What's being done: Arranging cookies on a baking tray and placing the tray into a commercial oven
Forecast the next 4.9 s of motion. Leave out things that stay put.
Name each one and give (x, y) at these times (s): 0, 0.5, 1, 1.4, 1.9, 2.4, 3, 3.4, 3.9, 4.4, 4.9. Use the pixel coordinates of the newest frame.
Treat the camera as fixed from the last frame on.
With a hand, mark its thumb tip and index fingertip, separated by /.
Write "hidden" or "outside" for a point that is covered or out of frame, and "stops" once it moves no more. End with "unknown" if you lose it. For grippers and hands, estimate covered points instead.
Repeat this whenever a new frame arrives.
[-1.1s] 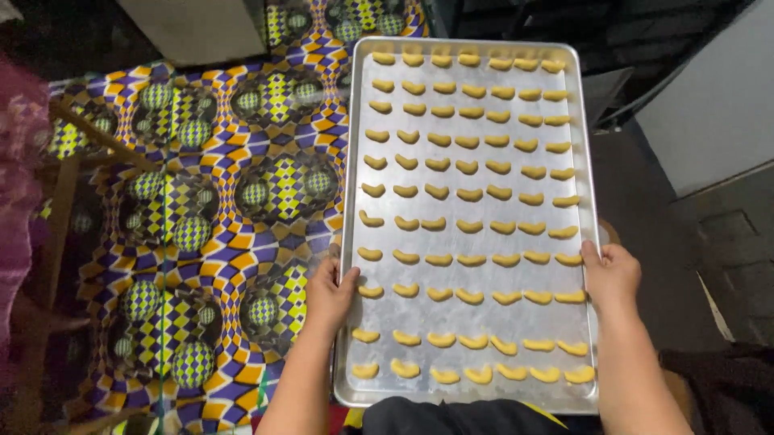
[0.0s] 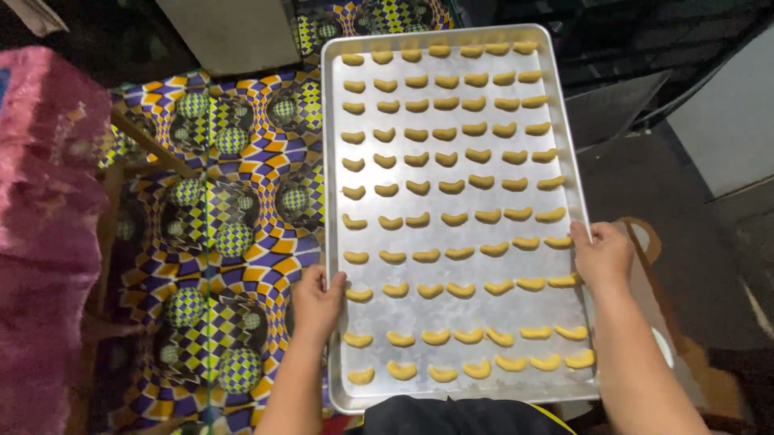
metal baking tray of crescent cookies: (450, 205) (431, 194) (406, 177) (392, 160) (381, 83) outside outside outside outside outside outside
left hand: (341, 274)/(336, 279) (322, 246)/(317, 249) (298, 228)/(293, 233) (286, 207)/(275, 216) (283, 116)/(276, 118) outside outside outside outside outside outside
right hand: (576, 225)/(580, 235) (545, 215)/(553, 222) (521, 215)/(522, 232) (498, 207)/(497, 225) (473, 142)/(476, 153) (490, 20)/(491, 31) outside outside outside outside outside

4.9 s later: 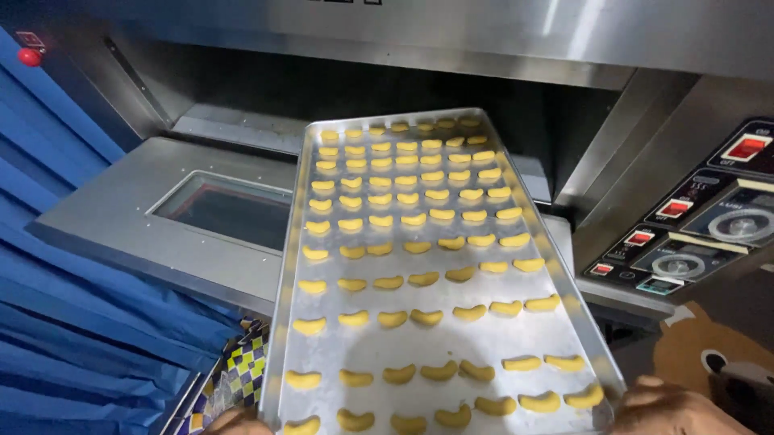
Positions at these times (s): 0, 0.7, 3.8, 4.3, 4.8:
metal baking tray of crescent cookies: (421, 248) (414, 138) (381, 93) (381, 93) hidden
steel oven door with window and handle: (281, 230) (281, 230) (315, 225) (285, 162) (300, 131)
left hand: outside/(271, 421) (287, 243)/(302, 243) unknown
right hand: outside/(596, 431) (511, 254)/(513, 250) (392, 376)/(400, 377) (384, 243)/(401, 216) (378, 154)/(410, 124)

